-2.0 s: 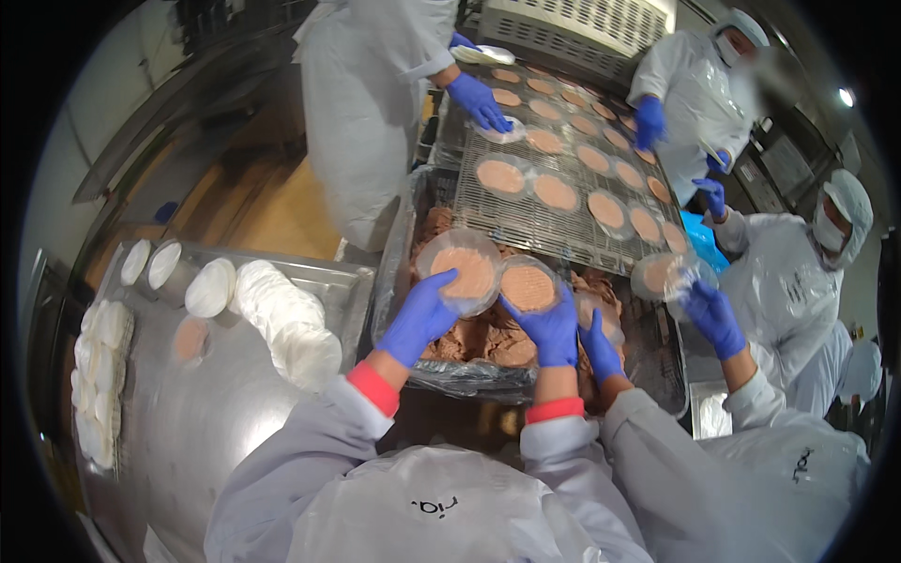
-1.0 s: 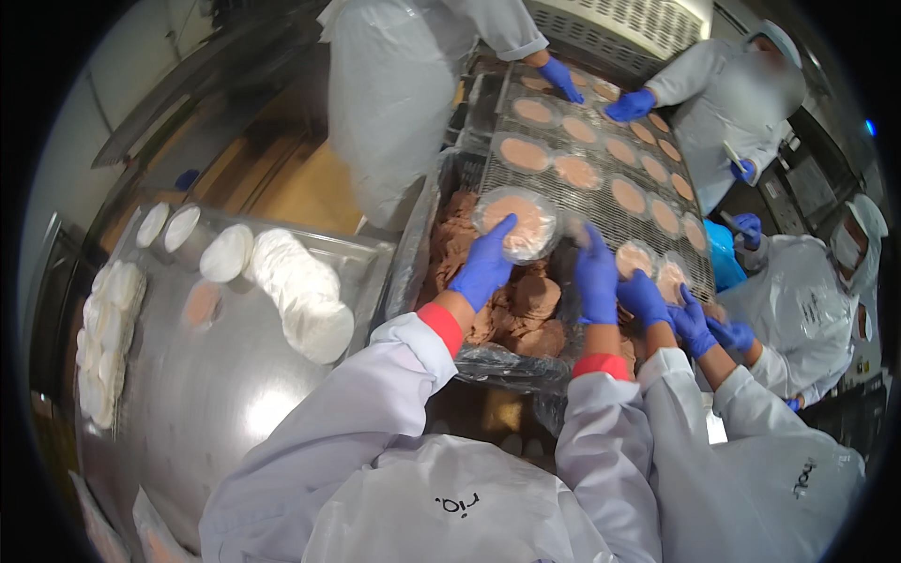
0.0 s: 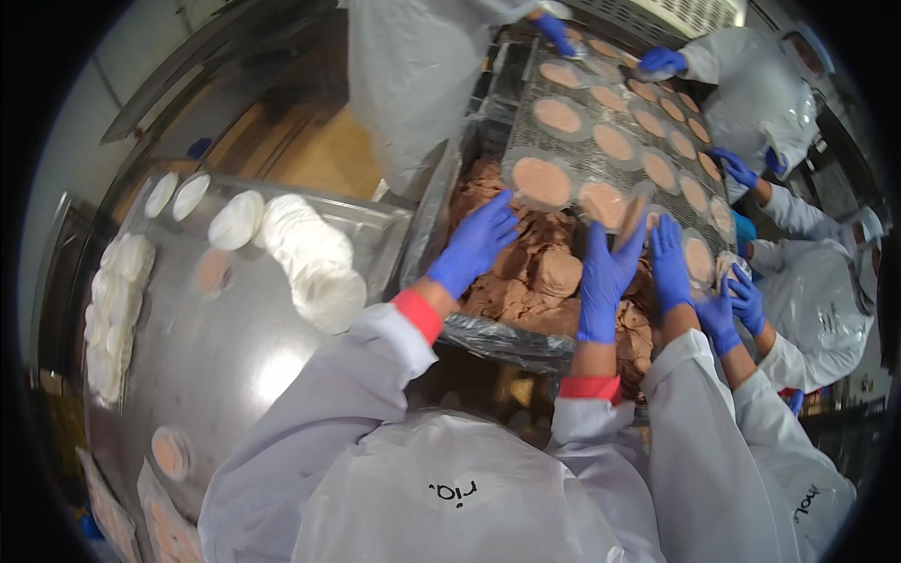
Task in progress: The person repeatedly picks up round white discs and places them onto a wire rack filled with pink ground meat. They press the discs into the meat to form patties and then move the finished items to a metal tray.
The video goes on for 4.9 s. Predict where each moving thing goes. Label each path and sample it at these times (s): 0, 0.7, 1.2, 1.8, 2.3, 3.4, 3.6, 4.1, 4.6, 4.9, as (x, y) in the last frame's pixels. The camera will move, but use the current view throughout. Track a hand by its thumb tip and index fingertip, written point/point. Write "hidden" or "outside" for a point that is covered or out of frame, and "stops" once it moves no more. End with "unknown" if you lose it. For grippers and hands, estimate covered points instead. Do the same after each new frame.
stack of pink patties with liners: (632, 218) (446, 266) (449, 240) (453, 203) (171, 436) stops
stack of pink patties with liners: hidden hidden hidden hidden hidden (461, 215) (513, 195) (531, 226) (494, 225) (535, 191)
stack of pink patties with liners: hidden hidden hidden hidden hidden hidden hidden hidden (572, 263) (491, 280)
left hand: (496, 199)/(503, 205) (351, 307)/(351, 289) (470, 199)/(483, 191) (462, 201)/(490, 203) (302, 322)/(292, 306) (441, 196)/(465, 201) (496, 176)/(512, 180) (505, 250)/(528, 218) (487, 216)/(498, 216) (523, 172)/(540, 180)
right hand: (589, 229)/(618, 205) (542, 253)/(500, 242) (590, 234)/(619, 196) (477, 254)/(490, 212) (381, 307)/(364, 300) (611, 212)/(599, 201) (615, 229)/(593, 218) (583, 240)/(543, 218) (548, 236)/(550, 216) (591, 225)/(604, 199)

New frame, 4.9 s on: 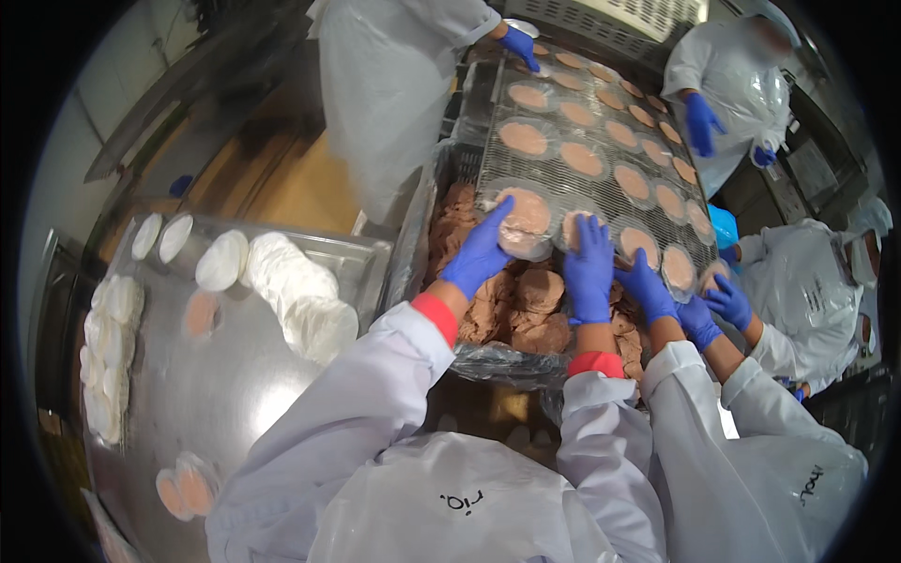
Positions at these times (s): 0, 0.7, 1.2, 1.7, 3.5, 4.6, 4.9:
stack of pink patties with liners: (521, 225) (193, 458) stops
stack of pink patties with liners: (487, 311) (354, 348) (565, 224) (476, 289) (186, 408) stops
stack of pink patties with liners: hidden hidden hidden hidden hidden (463, 227) (496, 217)
left hand: (506, 201)/(523, 206) (226, 415)/(229, 407) (472, 213)/(484, 215) (418, 299)/(431, 268) (373, 283)/(377, 269) (443, 202)/(471, 200) (481, 215)/(492, 210)
right hand: (575, 245)/(586, 218) (343, 357)/(336, 344) (553, 242)/(578, 214) (531, 278)/(498, 262) (454, 270)/(442, 263) (585, 230)/(576, 220) (595, 253)/(566, 231)

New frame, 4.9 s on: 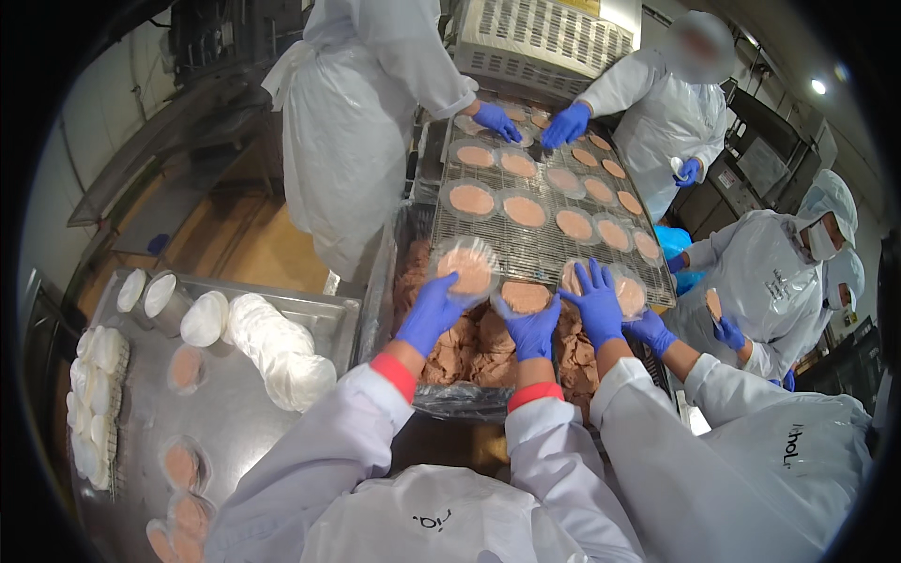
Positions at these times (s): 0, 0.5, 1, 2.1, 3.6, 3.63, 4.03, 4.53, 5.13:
stack of pink patties with liners: (465, 270) (436, 277) (467, 283) (156, 500) stops
stack of pink patties with liners: hidden hidden hidden (463, 285) (517, 268) (517, 271) (354, 331) (217, 519) (217, 519)
left hand: (450, 271)/(460, 265) (437, 280)/(441, 269) (449, 252)/(472, 252) (306, 325)/(308, 312) (452, 253)/(469, 254) (459, 254)/(472, 256) (354, 323)/(374, 313) (318, 369)/(327, 361) (468, 261)/(461, 246)
right hand: (557, 292)/(529, 277) (526, 291)/(486, 279) (508, 286)/(524, 246) (465, 292)/(469, 278) (549, 273)/(535, 268) (549, 272)/(537, 268) (382, 317)/(398, 285) (380, 348)/(372, 342) (533, 307)/(522, 294)

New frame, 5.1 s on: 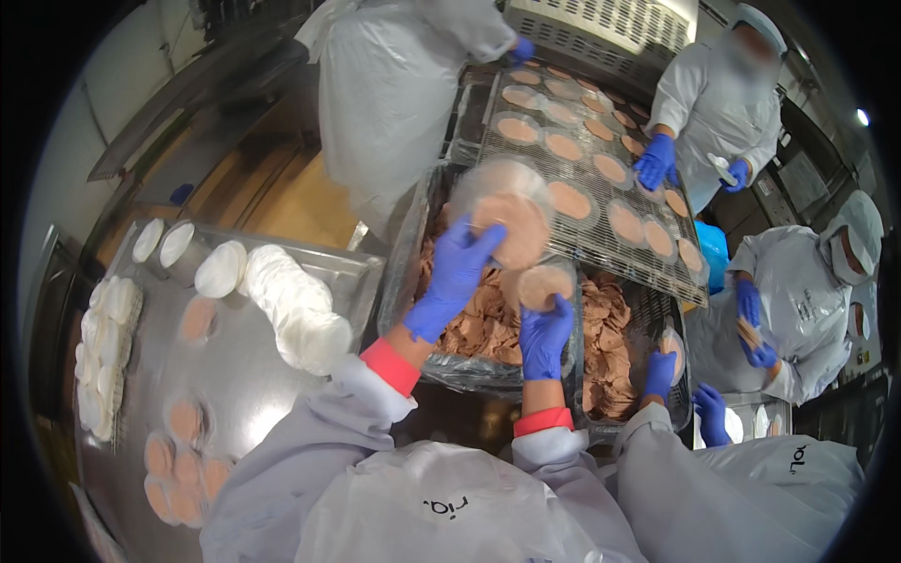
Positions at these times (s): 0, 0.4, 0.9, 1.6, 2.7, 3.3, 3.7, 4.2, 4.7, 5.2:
stack of pink patties with liners: (543, 287) (536, 258) (553, 263) (424, 277) (195, 403) hidden hidden hidden (203, 472) (203, 472)
stack of pink patties with liners: hidden hidden hidden hidden (325, 381) (551, 256) (517, 288) (523, 286) (489, 297) (355, 301)
left hand: (503, 238)/(496, 221) (460, 242)/(457, 233) (481, 239)/(483, 232) (354, 288)/(365, 276) (214, 398)/(217, 386) (475, 235)/(478, 233) (513, 219)/(509, 199) (462, 246)/(467, 248) (425, 286)/(419, 269) (317, 302)/(336, 289)
right hand: (563, 293)/(553, 278) (549, 267)/(548, 249) (554, 270)/(550, 258) (461, 276)/(457, 258) (333, 373)/(325, 365) (569, 260)/(544, 250) (562, 289)/(535, 270) (553, 273)/(535, 268) (537, 293)/(509, 286) (367, 297)/(372, 276)

